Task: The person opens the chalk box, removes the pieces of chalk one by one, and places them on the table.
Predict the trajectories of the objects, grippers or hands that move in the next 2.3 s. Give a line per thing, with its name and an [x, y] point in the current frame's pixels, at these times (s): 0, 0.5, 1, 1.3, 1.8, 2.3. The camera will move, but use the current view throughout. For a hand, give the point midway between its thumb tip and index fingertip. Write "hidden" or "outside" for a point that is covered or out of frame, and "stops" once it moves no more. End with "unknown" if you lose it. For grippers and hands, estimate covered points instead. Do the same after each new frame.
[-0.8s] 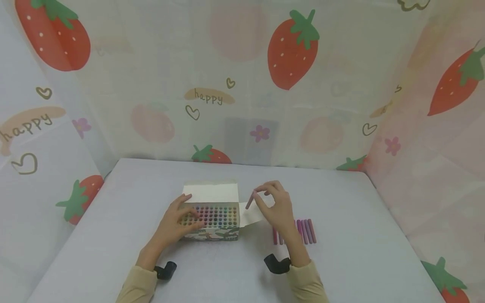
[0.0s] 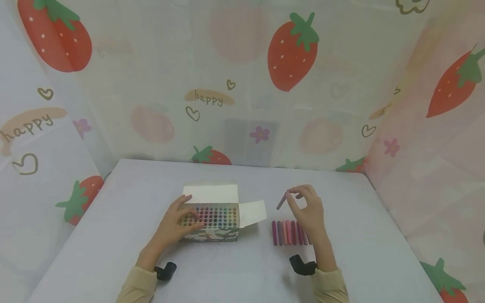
mauve chalk stick: [282, 201] [302, 206] [320, 216] [322, 224] [320, 231] [317, 233]
right hand: [282, 191] [302, 195] [317, 203] [318, 210] [315, 215] [310, 217]

